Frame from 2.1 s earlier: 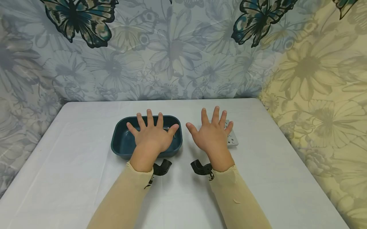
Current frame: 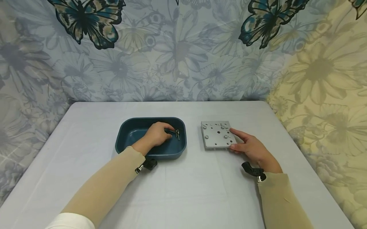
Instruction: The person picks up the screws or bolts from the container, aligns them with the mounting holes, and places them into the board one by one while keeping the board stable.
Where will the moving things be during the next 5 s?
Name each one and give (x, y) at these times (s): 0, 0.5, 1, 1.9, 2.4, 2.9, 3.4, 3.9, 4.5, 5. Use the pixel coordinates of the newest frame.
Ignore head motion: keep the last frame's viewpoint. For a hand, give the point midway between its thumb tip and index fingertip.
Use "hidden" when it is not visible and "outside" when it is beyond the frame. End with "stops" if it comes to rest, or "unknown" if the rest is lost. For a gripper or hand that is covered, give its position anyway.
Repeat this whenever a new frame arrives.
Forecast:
small silver screw: hidden hidden hidden (170, 131) (168, 128) (175, 131) (203, 132) (214, 138) (215, 140) (215, 141)
left hand: (178, 133) (175, 133) (178, 136) (175, 132) (174, 127) (181, 130) (209, 133) (221, 137) stops

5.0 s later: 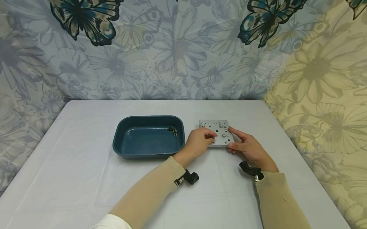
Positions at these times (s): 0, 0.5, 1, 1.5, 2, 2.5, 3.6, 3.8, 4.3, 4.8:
left hand: (221, 138) (221, 138) (201, 115) (181, 124) (182, 137) (182, 138) (183, 141) (183, 142) (184, 139) (183, 134)

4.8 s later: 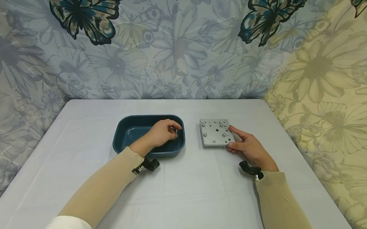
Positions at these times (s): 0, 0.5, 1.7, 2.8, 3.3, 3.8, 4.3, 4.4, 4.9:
small silver screw: (177, 132) (177, 130) (217, 132) (220, 137) (220, 139) stops
left hand: (183, 134) (184, 131) (224, 132) (227, 137) (227, 137) (226, 139) (228, 133) (226, 126) (192, 108)

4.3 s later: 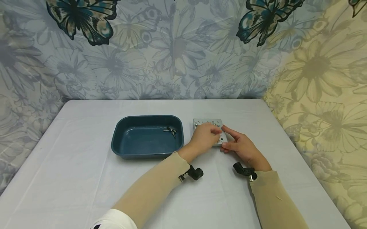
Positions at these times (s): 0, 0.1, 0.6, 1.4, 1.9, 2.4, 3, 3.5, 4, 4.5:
left hand: (226, 133) (225, 126) (190, 109) (177, 136) (179, 137) (180, 140) (180, 141) (179, 139) (180, 134) (183, 129)

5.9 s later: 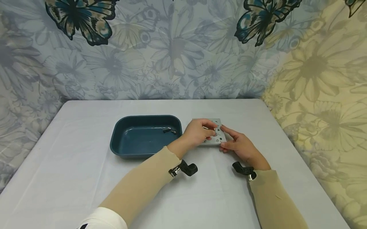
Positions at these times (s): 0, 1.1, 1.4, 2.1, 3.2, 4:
small silver screw: (215, 131) (222, 135) (222, 137) (221, 139) stops
left hand: (222, 130) (228, 133) (228, 134) (227, 136) (176, 103) (170, 129)

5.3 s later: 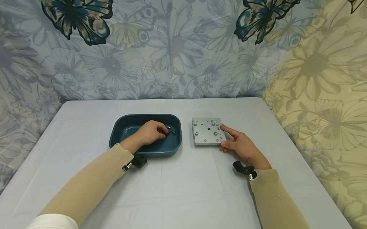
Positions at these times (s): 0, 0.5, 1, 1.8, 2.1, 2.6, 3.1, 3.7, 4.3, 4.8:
small silver screw: hidden hidden hidden hidden (167, 128) (165, 125) (173, 122) (196, 118) (203, 121) (204, 122)
left hand: (171, 135) (172, 139) (171, 137) (171, 134) (173, 130) (171, 122) (178, 121) (202, 117) (210, 118) (210, 119)

